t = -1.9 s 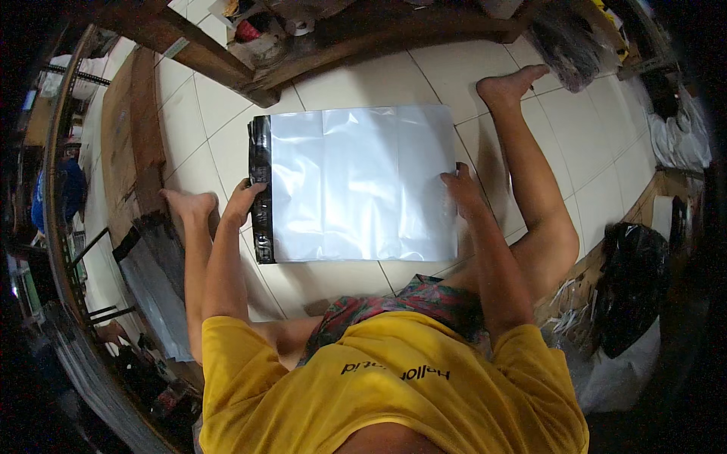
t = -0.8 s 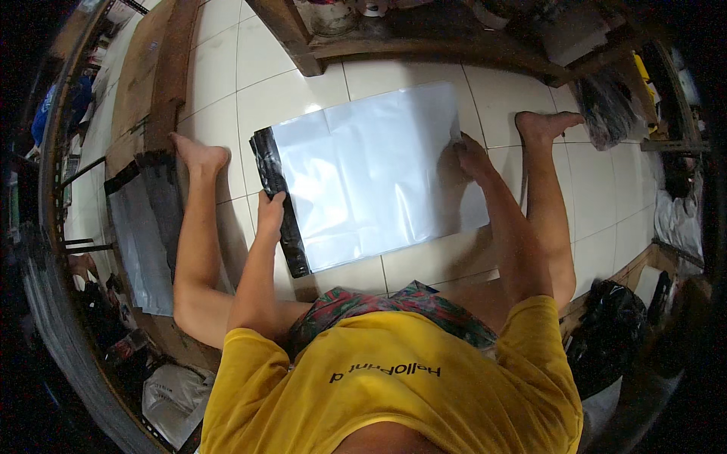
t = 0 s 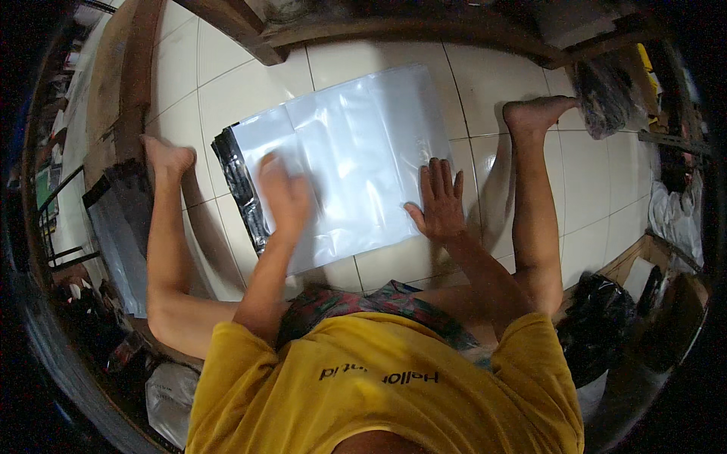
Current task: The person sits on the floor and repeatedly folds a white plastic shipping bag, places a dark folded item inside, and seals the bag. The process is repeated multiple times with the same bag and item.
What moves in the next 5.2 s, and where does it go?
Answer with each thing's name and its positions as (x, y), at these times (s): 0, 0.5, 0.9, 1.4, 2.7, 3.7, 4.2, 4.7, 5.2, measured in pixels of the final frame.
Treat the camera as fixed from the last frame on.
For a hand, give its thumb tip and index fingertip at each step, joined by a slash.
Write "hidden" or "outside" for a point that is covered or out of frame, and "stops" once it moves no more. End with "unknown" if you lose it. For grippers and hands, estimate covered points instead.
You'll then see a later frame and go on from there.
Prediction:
stack of white plastic mailer bags with black flaps: (338, 166) (338, 166) (338, 166) (338, 166) (338, 166) (346, 165) (312, 183) (317, 180) (301, 193)
left hand: (306, 179)/(287, 157) (438, 105)/(431, 73) (445, 163)/(440, 126) (331, 214)/(300, 190) (277, 125)/(249, 112) (259, 182)/(251, 183) (260, 191)/(263, 191) (268, 189)/(275, 192) (277, 194)/(285, 189)
right hand: (407, 205)/(426, 168) (407, 210)/(422, 174) (414, 203)/(425, 166) (425, 195)/(433, 163) (388, 115)/(387, 75) (436, 134)/(445, 123) (345, 185)/(359, 149) (379, 165)/(393, 140) (325, 190)/(335, 151)

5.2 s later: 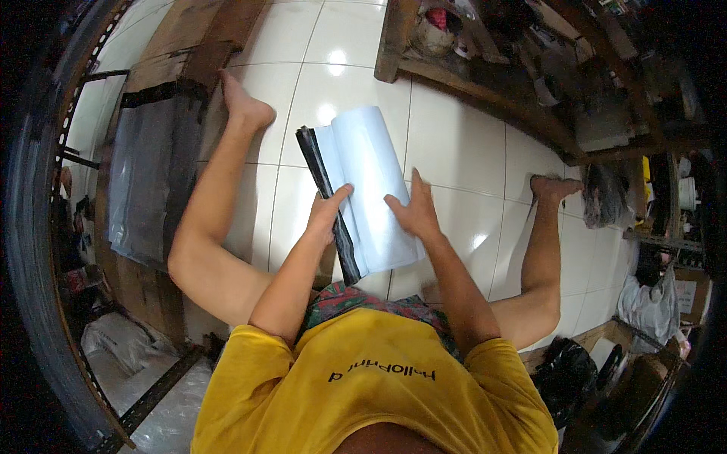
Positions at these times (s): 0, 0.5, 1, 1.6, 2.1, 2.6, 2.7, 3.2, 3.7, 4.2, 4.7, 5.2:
stack of white plastic mailer bags with black flaps: (366, 193) (351, 198) (391, 140) (379, 153) (380, 152) (390, 163) (395, 160) (398, 159) (389, 162) (414, 172) (424, 153) (418, 172)
left hand: (348, 184)/(345, 186) (347, 181)/(342, 184) (378, 188)/(343, 154) (380, 215)/(335, 151) (378, 218)/(342, 155) (385, 218)/(343, 160) (380, 219)/(342, 156) (383, 219)/(356, 165) (379, 222)/(359, 168) (391, 219)/(349, 152) (393, 220)/(363, 154) (390, 220)/(356, 152)
right hand: (386, 200)/(406, 171) (354, 199)/(371, 171) (412, 170)/(413, 138) (321, 167)/(333, 62) (322, 188)/(340, 67) (339, 166)/(367, 47) (349, 152)/(386, 34) (295, 188)/(310, 68) (301, 171)/(316, 46) (363, 87)/(394, 0) (290, 191)/(290, 75) (369, 109)/(395, 19)

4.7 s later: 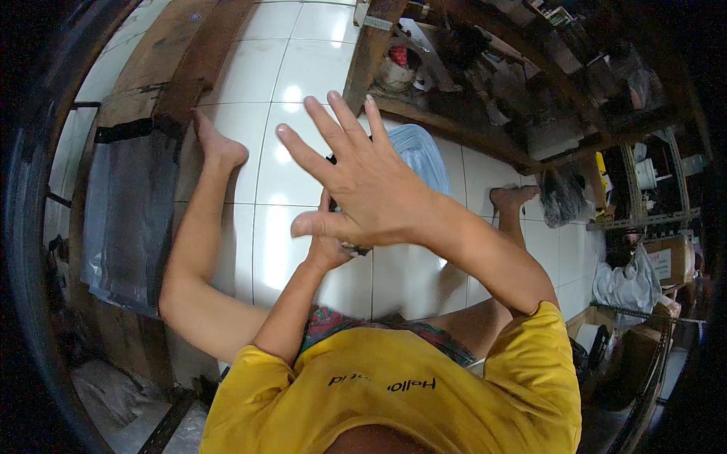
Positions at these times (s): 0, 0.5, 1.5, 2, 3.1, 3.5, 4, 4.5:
stack of white plastic mailer bags with black flaps: (392, 185) (388, 203) (387, 198) (392, 207) (359, 209) (361, 213) (371, 220) (375, 221)
left hand: (370, 250)/(336, 191) (366, 250)/(330, 189) (355, 255)/(342, 197) (355, 236)/(355, 213) (324, 204)/(318, 202) (324, 211)/(317, 205) (321, 214)/(316, 206) (307, 207)/(302, 198)
right hand: (294, 228)/(289, 122) (356, 152)/(376, 70) (364, 164)/(386, 80) (355, 259)/(400, 235) (408, 208)/(428, 195) (356, 240)/(356, 208) (417, 232)/(418, 209) (443, 229)/(454, 229)

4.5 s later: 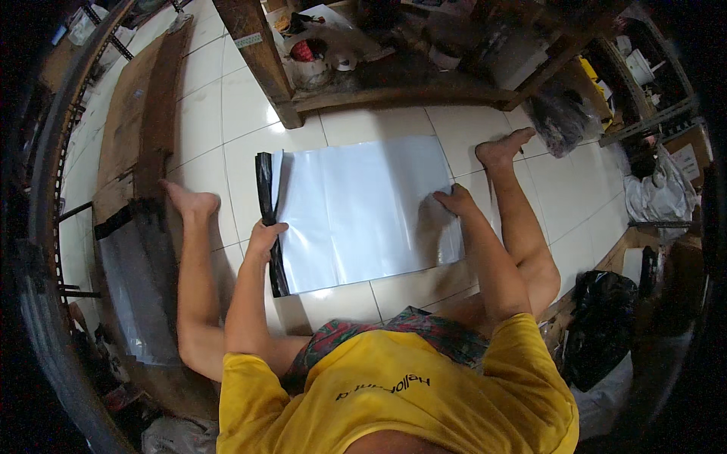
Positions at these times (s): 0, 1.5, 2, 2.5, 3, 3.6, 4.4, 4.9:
stack of white plastic mailer bags with black flaps: (361, 213) (345, 215) stops
left hand: (287, 225)/(282, 217) (276, 235)/(270, 234) (277, 230)/(256, 225) (392, 250)/(378, 219) (338, 247)/(317, 221) (384, 178)/(362, 153) (382, 281)/(386, 270) (372, 277)/(375, 266)
right hand: (435, 197)/(450, 191) (397, 210)/(411, 181) (395, 226)/(411, 195) (396, 244)/(402, 213) (397, 189)/(405, 157) (386, 175)/(391, 143) (353, 147)/(355, 144) (348, 147)/(350, 144)

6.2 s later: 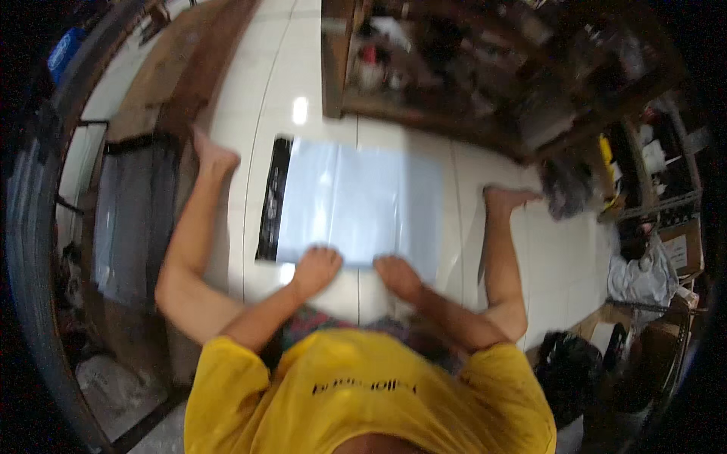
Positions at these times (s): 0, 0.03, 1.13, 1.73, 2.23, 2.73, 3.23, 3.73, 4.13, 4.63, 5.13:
stack of white plastic mailer bags with black flaps: (352, 207) (351, 206) (357, 203) (351, 202) (355, 198) (356, 206) (349, 195) (348, 177) (339, 220) (352, 130) (395, 152)
left hand: (333, 270)/(334, 263) (330, 269)/(332, 261) (277, 237)/(275, 225) (264, 219)/(256, 212) (291, 245)/(293, 224) (299, 219)/(286, 199) (330, 211)/(326, 193) (345, 193)/(332, 172) (339, 200)/(334, 202) (361, 197)/(306, 144) (361, 237)/(325, 173)
right hand: (381, 275)/(378, 269) (381, 276)/(378, 268) (436, 240)/(435, 231) (418, 253)/(413, 226) (430, 249)/(422, 226) (436, 222)/(453, 208) (429, 211)/(426, 188) (389, 199)/(376, 166) (352, 241)/(356, 220) (339, 219)/(355, 159) (366, 239)/(373, 179)

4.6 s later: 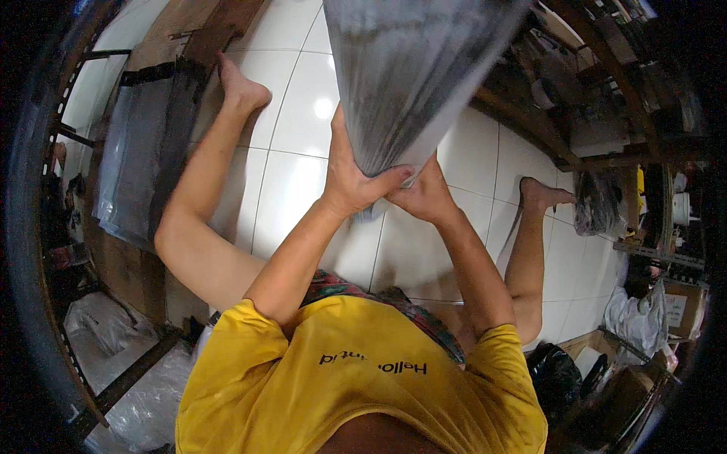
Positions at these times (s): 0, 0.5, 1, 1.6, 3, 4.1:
stack of white plastic mailer bags with black flaps: (409, 96) (446, 129) (454, 142) (462, 166) stops
left hand: (405, 172)/(355, 101) (389, 209)/(365, 135) (400, 204)/(374, 153) (404, 201)/(363, 152) (405, 195)/(372, 145) (399, 196)/(371, 150)
right hand: (374, 190)/(402, 127) (397, 216)/(416, 152) (443, 214)/(468, 119) (390, 25)/outside outside outside

